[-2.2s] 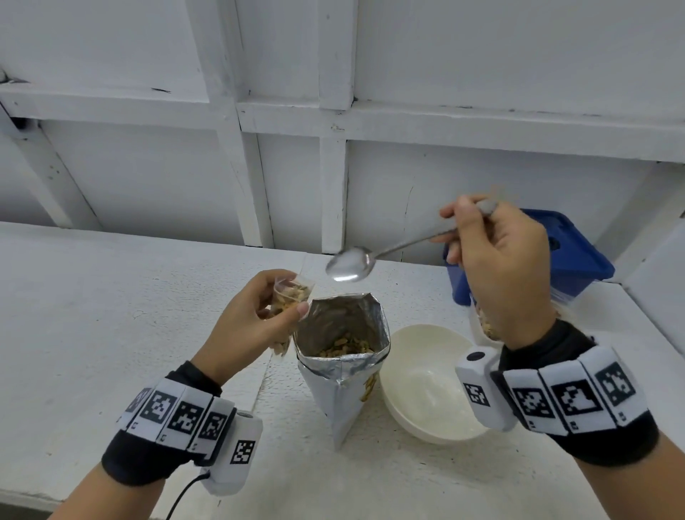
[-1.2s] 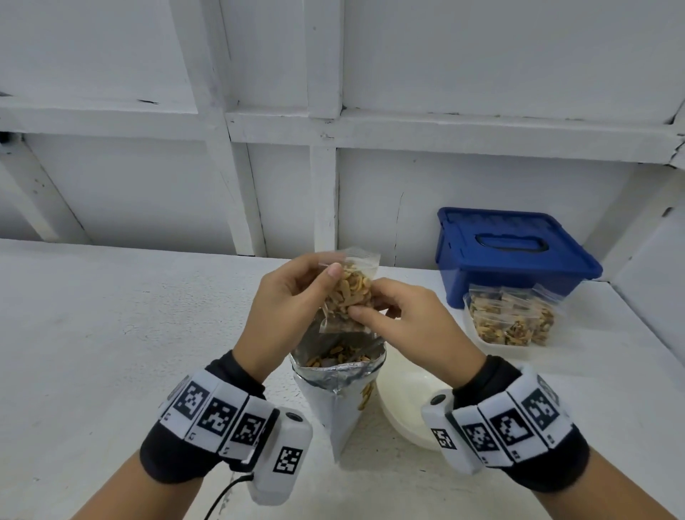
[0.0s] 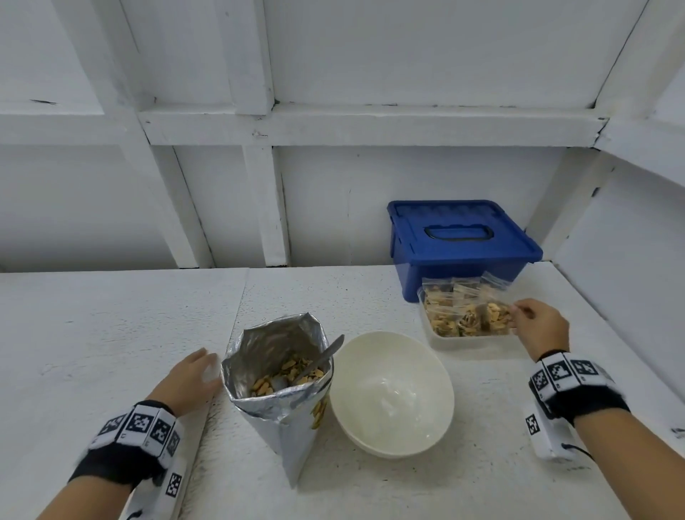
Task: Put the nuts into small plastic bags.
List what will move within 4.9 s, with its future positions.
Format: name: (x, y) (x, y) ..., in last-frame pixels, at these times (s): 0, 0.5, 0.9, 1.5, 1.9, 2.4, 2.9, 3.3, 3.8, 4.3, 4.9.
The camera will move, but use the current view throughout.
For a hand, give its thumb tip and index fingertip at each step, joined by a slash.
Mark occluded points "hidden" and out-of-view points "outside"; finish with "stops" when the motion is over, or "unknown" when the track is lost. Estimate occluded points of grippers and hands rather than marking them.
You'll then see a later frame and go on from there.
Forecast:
metal spoon: (314, 365) (314, 365) (314, 365) (314, 365) (314, 365) (314, 365) (314, 365) (314, 365) (305, 352) (297, 351) (328, 346)
small clear zip bag: hidden hidden hidden hidden (307, 277) (265, 302) (272, 326) (260, 336) (228, 354) (228, 353) (223, 354)
left hand: (220, 377)/(210, 356) (216, 379)/(210, 351) (219, 379)/(211, 348) (223, 365)/(219, 356) (271, 288)/(267, 252) (287, 310)/(276, 258) (304, 362)/(282, 272) (289, 359)/(273, 305) (251, 368)/(253, 336) (252, 365)/(251, 331) (240, 378)/(248, 315)
right hand: (515, 306)/(514, 308) (448, 314)/(449, 296) (380, 427)/(377, 387) (389, 351)/(390, 357) (325, 302)/(315, 289) (292, 313)/(287, 293) (296, 312)/(270, 302) (294, 316)/(267, 304) (324, 333)/(316, 335) (295, 347)/(288, 354) (370, 305)/(353, 314)

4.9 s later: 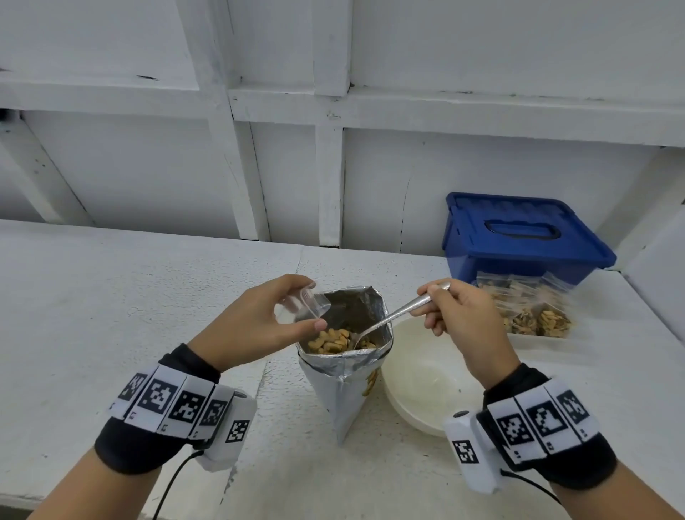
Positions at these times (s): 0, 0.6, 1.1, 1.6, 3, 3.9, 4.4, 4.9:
metal spoon: (390, 318) (416, 283) (375, 262) (375, 305) (418, 283) (414, 251) (392, 298) (379, 328)
small clear zip bag: (303, 308) (312, 314) (322, 304) (292, 309) (311, 315) (294, 315) stops
left hand: (325, 327)/(321, 279) (335, 335)/(331, 290) (348, 319)/(335, 275) (327, 306)/(314, 279) (335, 334)/(333, 290) (326, 308)/(318, 282) (325, 313)/(317, 289) (332, 311)/(319, 290)
right hand: (434, 285)/(417, 291) (477, 251)/(458, 255) (407, 214)/(391, 221) (393, 282)/(377, 281) (477, 251)/(458, 255) (472, 208)/(450, 206) (366, 320)/(352, 314) (419, 289)/(402, 297)

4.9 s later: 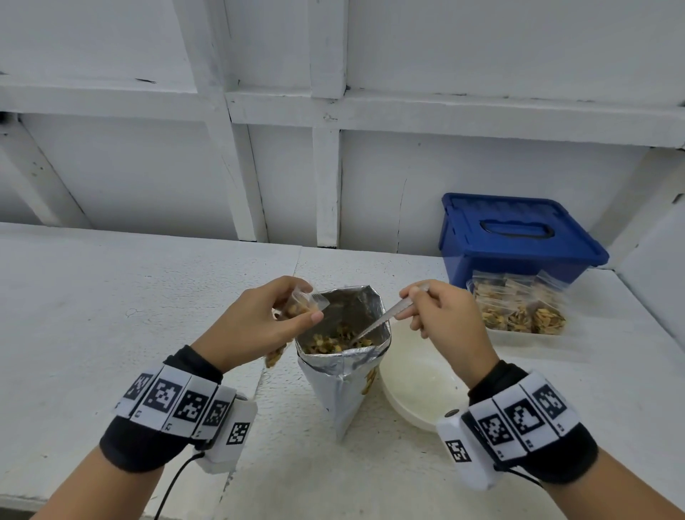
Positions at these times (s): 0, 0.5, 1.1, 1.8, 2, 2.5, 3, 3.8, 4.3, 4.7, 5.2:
metal spoon: (376, 325) (414, 291) (390, 264) (401, 235) (419, 234) (400, 284) (382, 333) stops
small clear zip bag: (292, 316) (301, 309) (317, 302) (308, 299) (301, 301) (309, 276) (353, 273) (419, 249) (537, 306) (522, 316) (522, 314)
left hand: (329, 309)/(317, 288) (336, 323)/(327, 290) (343, 320)/(337, 279) (333, 307)/(328, 277) (322, 303)/(321, 273) (325, 258)/(313, 238) (358, 257)/(356, 237) (332, 236)/(337, 234) (265, 334)/(263, 328) (273, 351)/(265, 321) (273, 352)/(265, 324)
right hand: (416, 287)/(398, 295) (470, 259)/(451, 262) (440, 222)/(421, 230) (459, 184)/(438, 195) (484, 192)/(463, 198) (366, 305)/(369, 307) (362, 288)/(352, 271) (445, 229)/(435, 230) (560, 296)/(552, 299) (530, 314)/(531, 321) (427, 356)/(429, 336)

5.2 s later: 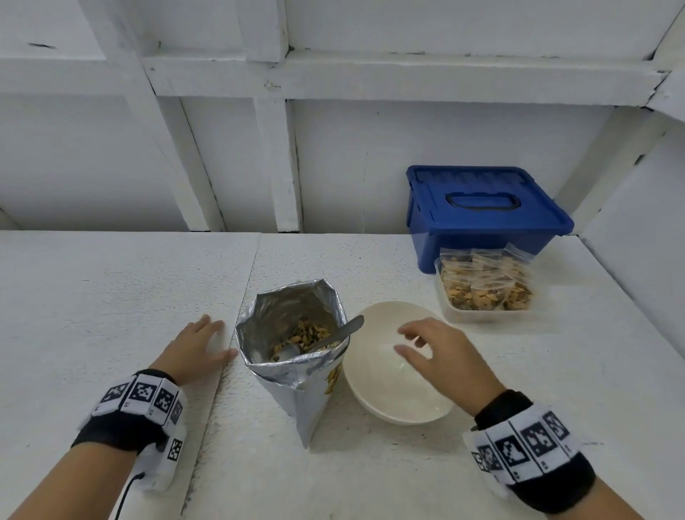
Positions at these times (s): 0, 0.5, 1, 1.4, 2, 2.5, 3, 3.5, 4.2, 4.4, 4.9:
metal spoon: (329, 339) (329, 339) (329, 339) (329, 339) (329, 339) (329, 339) hidden hidden (317, 321) (330, 315) (355, 291)
small clear zip bag: hidden hidden (366, 252) (294, 250) (285, 266) (293, 301) (230, 314) (240, 320) (242, 315) (239, 319) (235, 323)
left hand: (234, 351)/(225, 322) (236, 350)/(224, 317) (250, 276)/(254, 261) (311, 238)/(316, 224) (309, 272)/(297, 230) (328, 339)/(318, 265) (261, 332)/(260, 292) (265, 347)/(264, 303) (264, 334)/(270, 297) (261, 342)/(271, 291) (264, 365)/(264, 300)
right hand: (392, 347)/(395, 324) (387, 360)/(407, 387) (393, 270)/(386, 249) (333, 286)/(317, 253) (347, 268)/(332, 251) (311, 291)/(287, 275) (327, 320)/(340, 312) (303, 305)/(291, 300) (324, 291)/(316, 305) (354, 271)/(340, 286) (403, 250)/(387, 258)

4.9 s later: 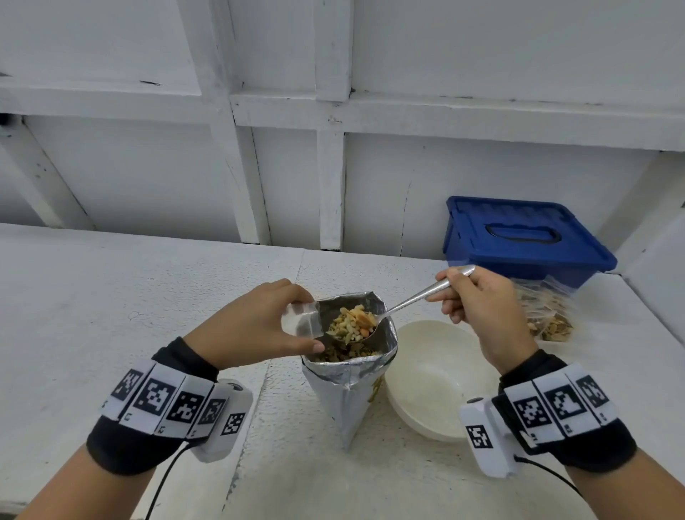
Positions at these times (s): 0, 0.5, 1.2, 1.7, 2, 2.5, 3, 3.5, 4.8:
metal spoon: (405, 305) (393, 291) (408, 271) (388, 309) (380, 325) (403, 312) (413, 280) (403, 247) (390, 320)
small clear zip bag: (302, 321) (325, 316) (302, 308) (308, 312) (310, 313) (314, 317) (323, 314) (308, 306) (305, 312)
left hand: (330, 357)/(324, 305) (356, 343)/(343, 297) (331, 321)/(322, 288) (332, 329)/(324, 295) (340, 330)/(327, 296) (343, 342)/(333, 300) (354, 336)/(341, 289) (340, 314)/(326, 284) (333, 324)/(326, 290)
right hand: (451, 270)/(436, 276) (437, 258)/(421, 263) (443, 230)/(428, 235) (359, 316)/(347, 318) (389, 293)/(377, 306) (446, 276)/(430, 283) (463, 245)/(445, 252) (450, 206)/(427, 213) (429, 279)/(415, 288)

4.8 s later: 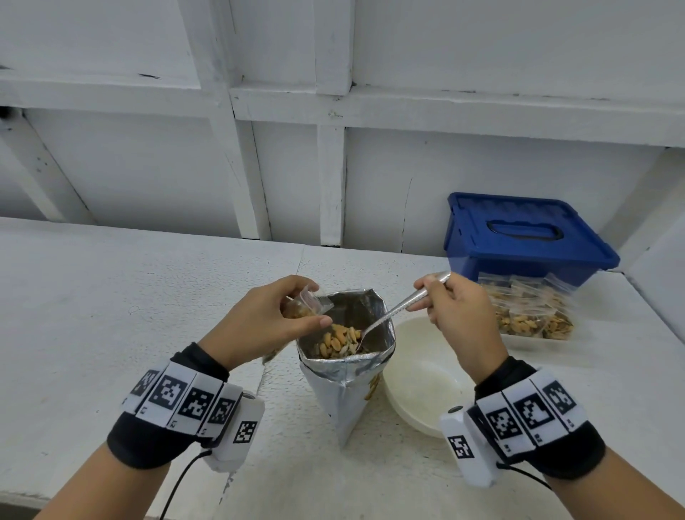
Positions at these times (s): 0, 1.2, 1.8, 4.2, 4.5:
metal spoon: (387, 316) (392, 241) hidden (370, 341) (370, 341)
small clear zip bag: (302, 308) (308, 304) (308, 275) (549, 317) hidden
left hand: (330, 320)/(324, 286) (338, 314)/(328, 284) (330, 256)/(314, 238) (269, 347)/(261, 323) (266, 347)/(261, 322)
right hand: (428, 276)/(413, 284) (445, 191)/(423, 199) (382, 302)/(387, 305) (560, 322)/(573, 313) (489, 323)/(490, 306)

